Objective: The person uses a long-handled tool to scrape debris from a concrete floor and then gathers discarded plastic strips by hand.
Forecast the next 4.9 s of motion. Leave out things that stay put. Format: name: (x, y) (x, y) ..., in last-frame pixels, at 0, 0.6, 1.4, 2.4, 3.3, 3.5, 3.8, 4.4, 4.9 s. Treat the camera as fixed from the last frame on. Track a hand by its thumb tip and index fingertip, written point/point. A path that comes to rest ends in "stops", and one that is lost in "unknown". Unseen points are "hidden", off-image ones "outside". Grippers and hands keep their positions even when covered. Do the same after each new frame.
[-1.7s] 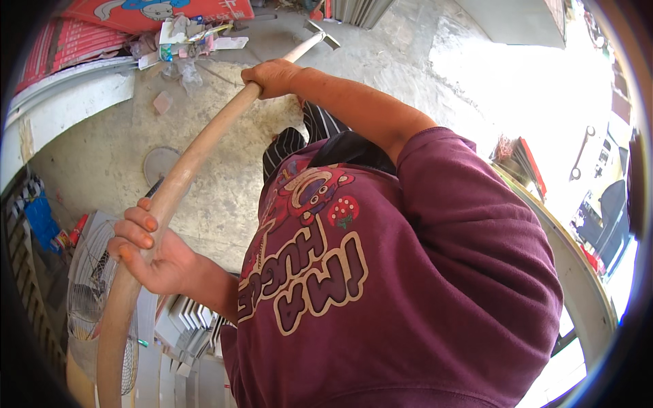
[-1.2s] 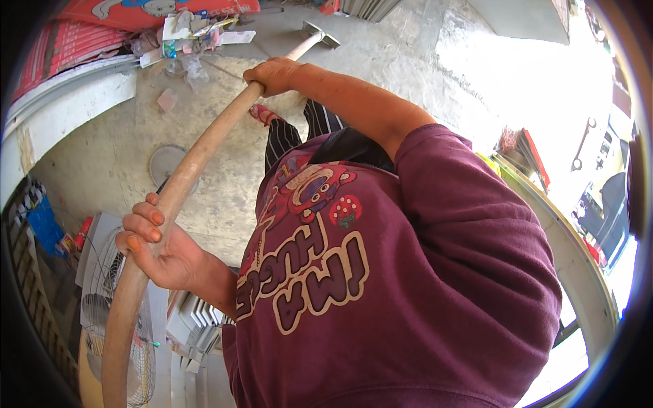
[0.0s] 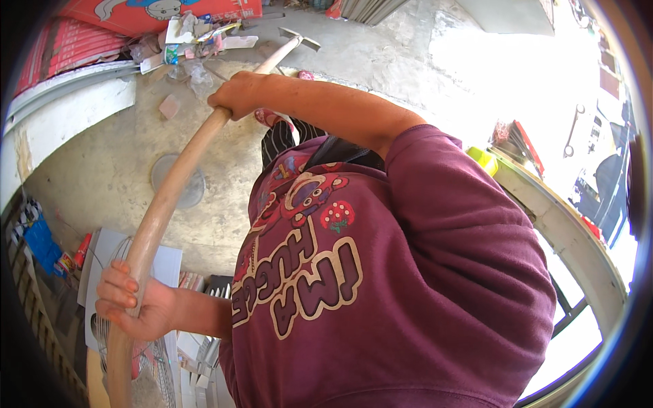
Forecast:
long wooden-handled hoe: (209, 130) (294, 83) (312, 85) (278, 90) (262, 79) (258, 84) (249, 92) (259, 79) (258, 84)
left hand: (112, 308)/(125, 312) (201, 189)/(205, 190) (269, 158)/(258, 162) (204, 240)/(207, 243) (207, 168)/(203, 177) (199, 182)/(197, 189) (177, 218)/(177, 227) (194, 200)/(191, 210) (205, 194)/(201, 203)
right hand: (233, 116)/(223, 109) (315, 73)/(308, 67) (327, 70)/(322, 69) (289, 83)/(286, 82) (284, 61)/(279, 62) (280, 68)/(275, 68) (268, 83)/(265, 82) (279, 68)/(275, 67) (279, 70)/(273, 70)

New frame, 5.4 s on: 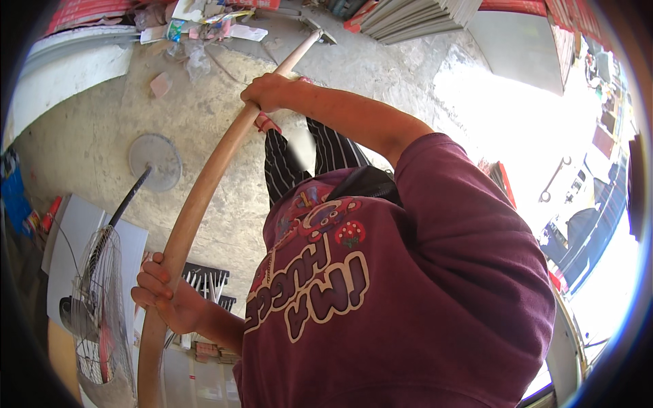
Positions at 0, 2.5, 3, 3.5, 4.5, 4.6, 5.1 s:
long wooden-handled hoe: (239, 126) (142, 62) (160, 46) (187, 26) (110, 93) (95, 102) (103, 67)
left hand: (160, 298)/(160, 300) (217, 14)/(207, 25) (195, 21)/(191, 1) (256, 20)/(237, 7) (176, 63)/(167, 55) (156, 74)/(150, 59) (164, 28)/(162, 19)

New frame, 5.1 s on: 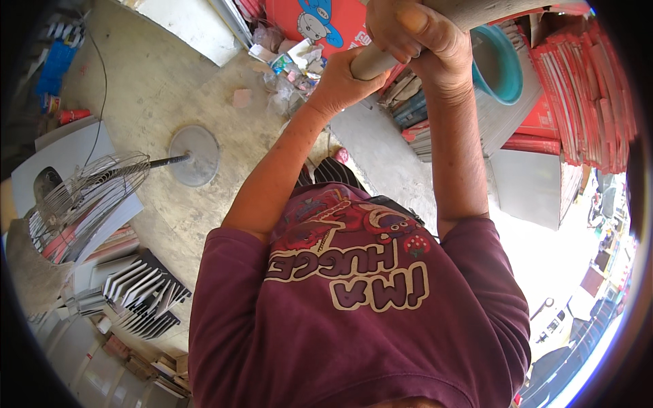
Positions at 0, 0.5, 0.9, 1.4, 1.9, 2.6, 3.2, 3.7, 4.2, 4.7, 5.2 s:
long wooden-handled hoe: (369, 61) (319, 46) (230, 39) (159, 23) (146, 23) (145, 5) outside (190, 38) stops
left hand: (390, 73)/(383, 66) (366, 49)/(358, 51) outside outside outside outside outside (176, 7)/(157, 9) (262, 124)/(253, 120) (291, 150)/(287, 147) (294, 139)/(288, 136)
right hand: (416, 21)/(411, 17) (420, 58)/(407, 24) (420, 90)/(412, 89) (391, 94)/(388, 97) (379, 101)/(377, 105) (369, 101)/(366, 105) (381, 112)/(378, 117) (362, 116)/(361, 118) (351, 190)/(356, 195) (379, 237)/(376, 234) (381, 235)/(379, 233)

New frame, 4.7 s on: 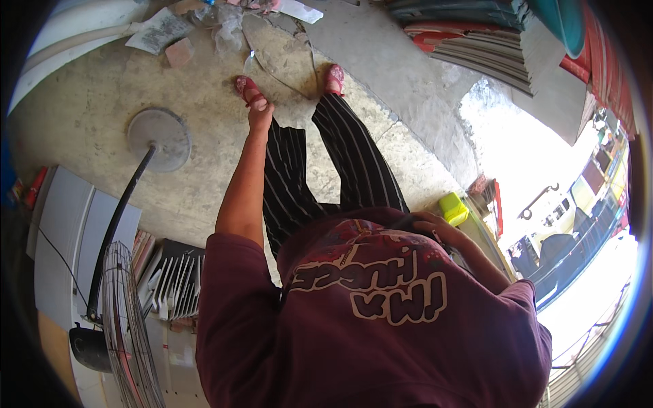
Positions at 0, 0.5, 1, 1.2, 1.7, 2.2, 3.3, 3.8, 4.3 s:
long pinkish plastic strapping strips: (281, 83) (281, 83) (279, 79) (282, 66) (305, 44) (240, 20) outside hidden hidden
crumpled clear plastic bag: (229, 33) (229, 33) (229, 33) (229, 33) (229, 33) (235, 26) outside (131, 17) hidden
left hand: (272, 105)/(264, 99) (267, 76)/(258, 73) (259, 48)/(250, 52) (272, 42)/(267, 47) (302, 78)/(303, 78) (222, 35)/(220, 27) outside unknown

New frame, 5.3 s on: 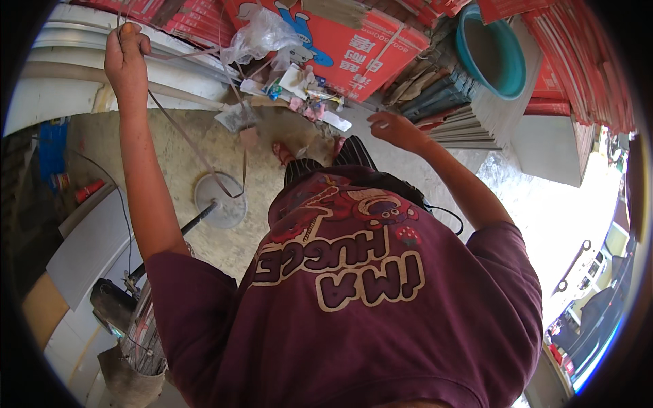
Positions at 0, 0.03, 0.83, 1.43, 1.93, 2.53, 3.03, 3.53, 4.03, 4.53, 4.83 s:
long pinkish plastic strapping strips: (158, 102) (155, 103) (108, 196) (95, 213) (84, 215) (118, 188) (145, 150) (200, 118) (232, 96) (247, 108) (256, 93)
crumpled clear plastic bag: (260, 39) (259, 37) (274, 52) (293, 62) (323, 72) (324, 85) (323, 80) (321, 115) stops
left hand: (128, 25)/(140, 28) (123, 29)/(136, 31) (39, 167)/(58, 149) (40, 191)/(48, 182) (37, 203)/(41, 202) (59, 152)/(71, 145) (106, 106)/(123, 104) (162, 67)/(174, 67) (195, 61)/(213, 58) (207, 76)/(222, 73) (250, 95)/(264, 93)
right hand: (374, 131)/(371, 121) (369, 121)/(367, 109) (286, 32)/(289, 26) (330, 49)/(330, 49) (368, 73)/(369, 75) (347, 72)/(347, 76) (348, 76)/(348, 70) (287, 84)/(283, 79) (249, 126)/(250, 115) (290, 131)/(289, 124) (270, 86)/(262, 90)

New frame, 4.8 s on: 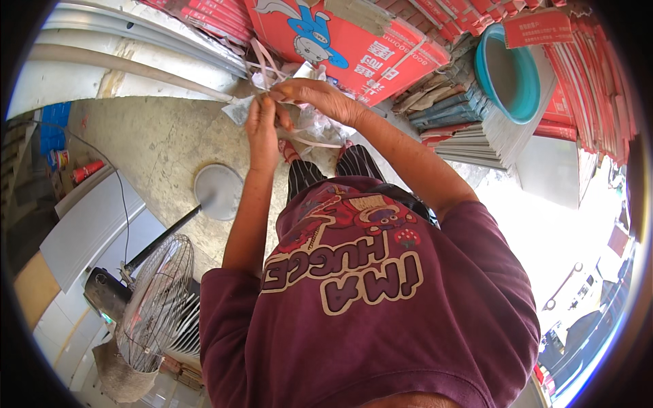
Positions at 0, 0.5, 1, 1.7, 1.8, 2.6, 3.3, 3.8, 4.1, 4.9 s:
long pinkish plastic strapping strips: (273, 97) (303, 102) (355, 88) (405, 87) (402, 84) (358, 31) (359, 35) (403, 63) (419, 82) (356, 31)
tangle of plastic strips and film: hidden hidden hidden hidden hidden (267, 62) (267, 62) hidden hidden (263, 27)
left hand: (268, 99)/(282, 97) (312, 130)/(320, 118) (327, 155)/(325, 141) (300, 169)/(298, 161) (300, 163)/(298, 156) (278, 98)/(280, 99) (275, 66)/(270, 66) (277, 57)/(272, 56) (282, 53)/(277, 51) (260, 22)/(261, 20)
right hand: (289, 91)/(279, 94) (303, 65)/(286, 76) (337, 48)/(327, 52) (379, 32)/(377, 28) (379, 23)/(378, 19) (384, 16)/outside (387, 15)/(388, 5) (445, 29)/(449, 19) (470, 41)/(469, 28) (383, 12)/(379, 2)

